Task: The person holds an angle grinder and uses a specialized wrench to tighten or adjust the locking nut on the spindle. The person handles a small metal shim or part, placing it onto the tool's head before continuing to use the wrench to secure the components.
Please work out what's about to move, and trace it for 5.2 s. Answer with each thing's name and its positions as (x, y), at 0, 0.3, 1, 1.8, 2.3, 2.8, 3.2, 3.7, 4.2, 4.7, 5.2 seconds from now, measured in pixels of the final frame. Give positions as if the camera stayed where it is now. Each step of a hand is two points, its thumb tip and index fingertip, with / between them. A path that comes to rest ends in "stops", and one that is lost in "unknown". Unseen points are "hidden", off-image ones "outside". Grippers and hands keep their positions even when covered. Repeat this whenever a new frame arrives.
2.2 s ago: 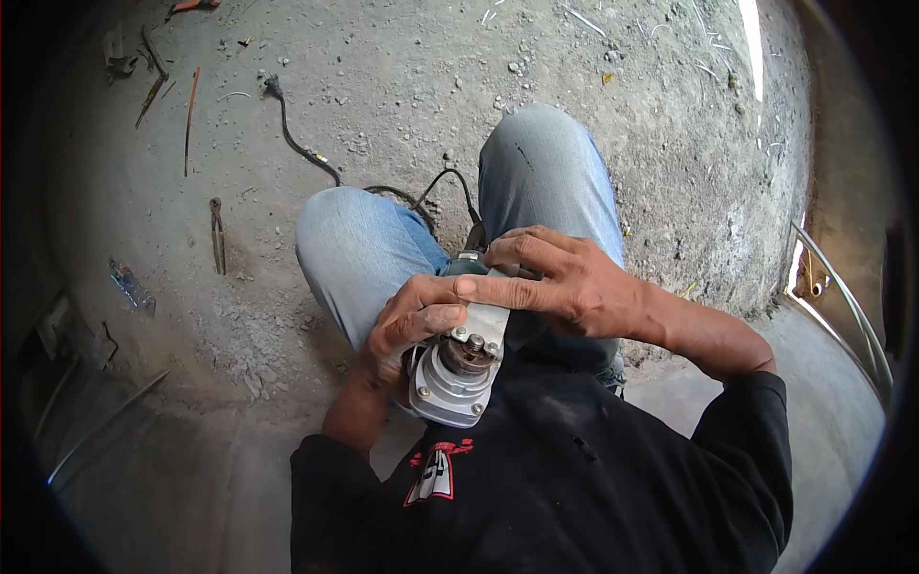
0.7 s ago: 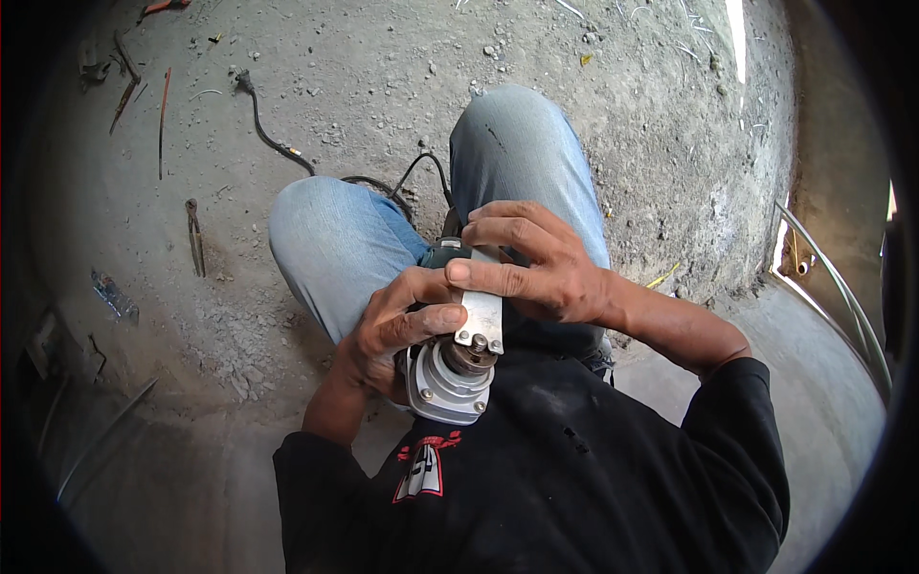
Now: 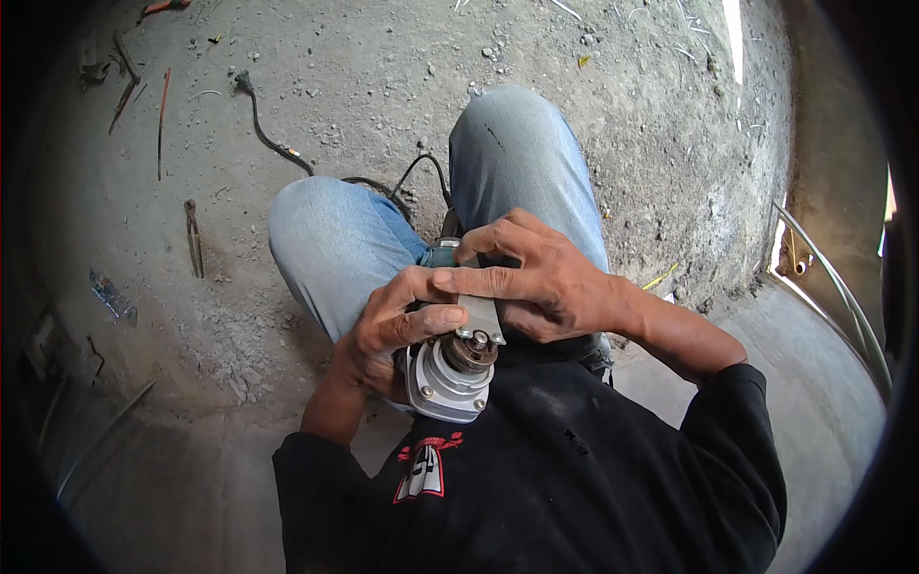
teal and silver angle grinder: (451, 313) (453, 312) (450, 318) (449, 314) (454, 311) (459, 309) (466, 312) (468, 321) (469, 319) (478, 316) (486, 313)
flat silver pin wrench: (475, 293) (474, 287) (470, 292) (458, 267) (453, 264) (462, 256) (467, 265) (458, 261) (461, 255) (470, 247) (474, 241)
left hand: (464, 353)/(459, 291) (465, 353)/(457, 290) (464, 354)/(448, 283) (463, 356)/(439, 293) (469, 354)/(457, 293) (474, 351)/(460, 291) (483, 355)/(468, 296) (483, 352)/(471, 299) (482, 346)/(474, 296) (489, 358)/(480, 297) (495, 361)/(489, 297)
right hand: (510, 292)/(444, 277) (469, 245)/(463, 249) (446, 260)/(440, 244) (430, 234)/(439, 170) (427, 237)/(421, 176) (440, 222)/(430, 177) (455, 233)/(436, 180) (439, 227)/(426, 193) (441, 226)/(423, 179) (452, 224)/(432, 181) (452, 219)/(433, 178)

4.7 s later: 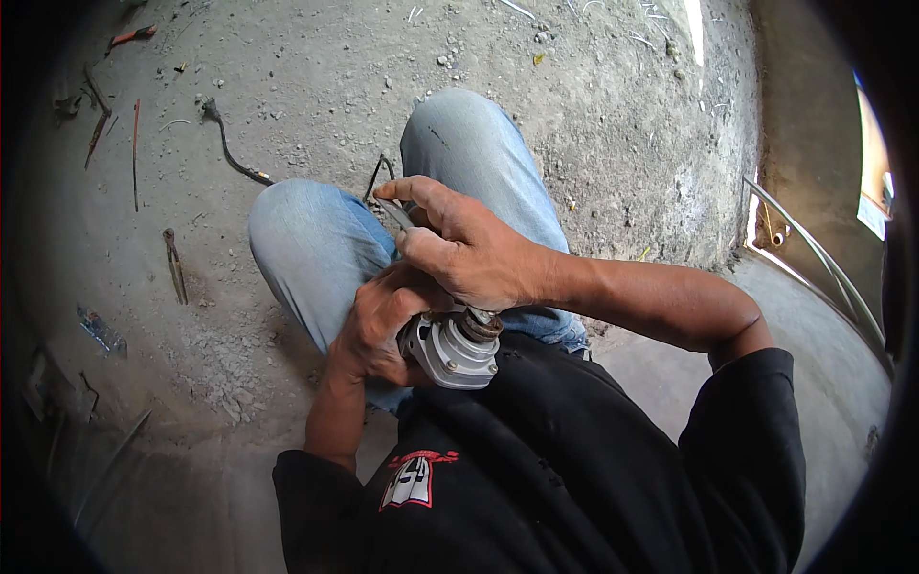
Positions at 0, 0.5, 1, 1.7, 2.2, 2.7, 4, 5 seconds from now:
teal and silver angle grinder: (441, 319) (448, 315) (449, 316) (456, 318) (452, 316) (454, 314) (449, 290) (472, 296)
flat silver pin wrench: (427, 255) (430, 249) (429, 244) (432, 250) (430, 249) (432, 249) (452, 232) (485, 236)
left hand: (457, 357)/(439, 300) (462, 358)/(448, 300) (462, 356)/(451, 290) (467, 357)/(457, 294) (465, 357)/(454, 295) (466, 352)/(457, 290) (491, 346)/(441, 266) (508, 350)/(479, 273)
right hand: (407, 237)/(388, 197) (406, 232)/(388, 194) (399, 225)/(399, 194) (401, 226)/(404, 195) (392, 241)/(387, 203) (403, 240)/(390, 198) (416, 208)/(410, 176) (449, 214)/(441, 179)

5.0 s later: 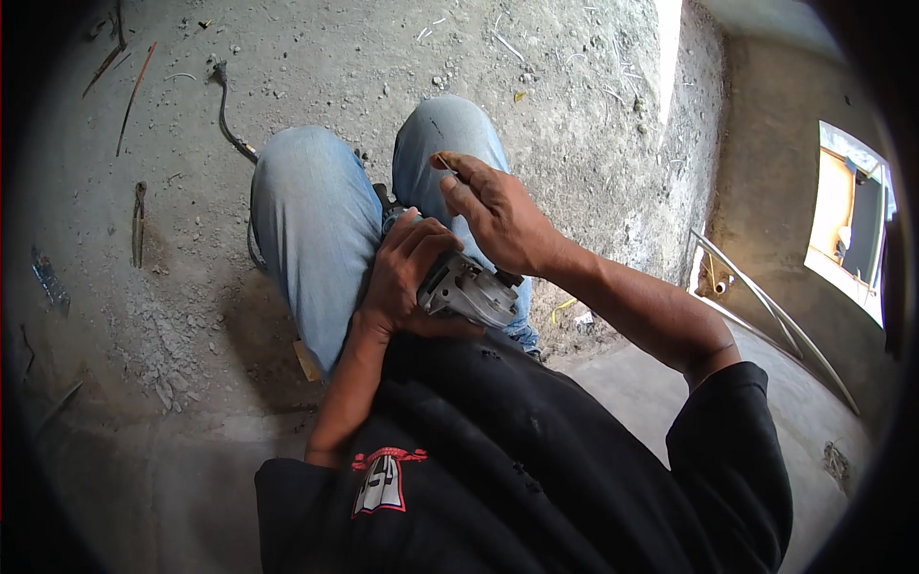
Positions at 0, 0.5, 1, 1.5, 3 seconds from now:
flat silver pin wrench: (471, 210) (464, 211) (457, 209) (449, 210) (465, 214)
right hand: (447, 181)/(439, 159) (444, 197)/(433, 185) (441, 202)/(435, 195) (429, 196)/(433, 197) (436, 190)/(453, 212)

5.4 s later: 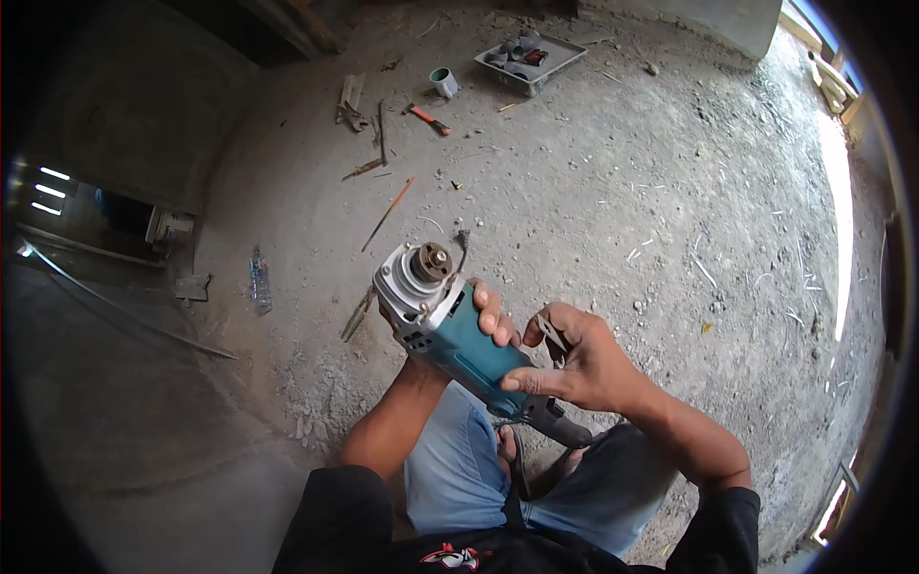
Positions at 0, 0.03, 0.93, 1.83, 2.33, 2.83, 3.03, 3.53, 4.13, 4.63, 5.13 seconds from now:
teal and silver angle grinder: (465, 339) (463, 336) (478, 333) (473, 349) (475, 356) (473, 355) (468, 352) (463, 337) (455, 328) stops
flat silver pin wrench: (550, 342) (549, 340) (541, 366) (552, 353) (563, 351) (586, 338) (543, 308) (491, 321) (466, 334) (468, 345) (479, 340)
left hand: (423, 295)/(482, 298) (419, 292)/(478, 295) (374, 305)/(465, 268) (368, 317)/(458, 280) (373, 320)/(464, 290) (372, 320)/(460, 291) (369, 315)/(452, 288) (368, 310)/(429, 281) (375, 311)/(433, 281) (380, 321)/(432, 280) (394, 343)/(433, 280)
right hand: (510, 387)/(535, 351) (509, 392)/(534, 348) (510, 407)/(528, 325) (536, 368)/(548, 347) (543, 356)/(553, 352) (638, 301)/(627, 305) (604, 309)/(598, 306) (537, 352)/(518, 332) (502, 370)/(483, 351) (496, 370)/(481, 348) (506, 359)/(487, 332)

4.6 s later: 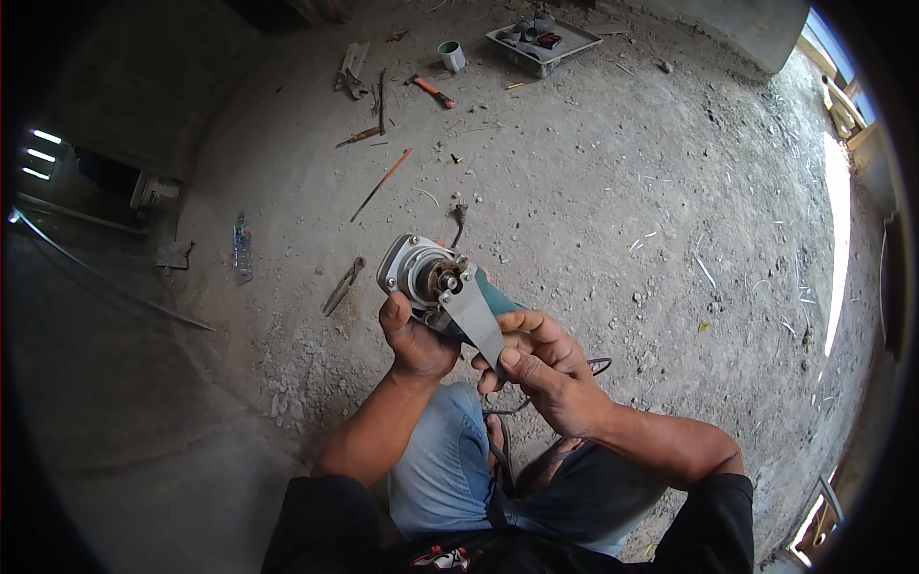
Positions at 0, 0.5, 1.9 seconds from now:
flat silver pin wrench: (477, 321) (490, 317) (515, 334)
left hand: (377, 287)/(438, 246) (393, 313)/(441, 245) (444, 351)/(445, 266)
right hand: (508, 353)/(492, 327) (520, 340)/(500, 308) (523, 357)/(518, 313)

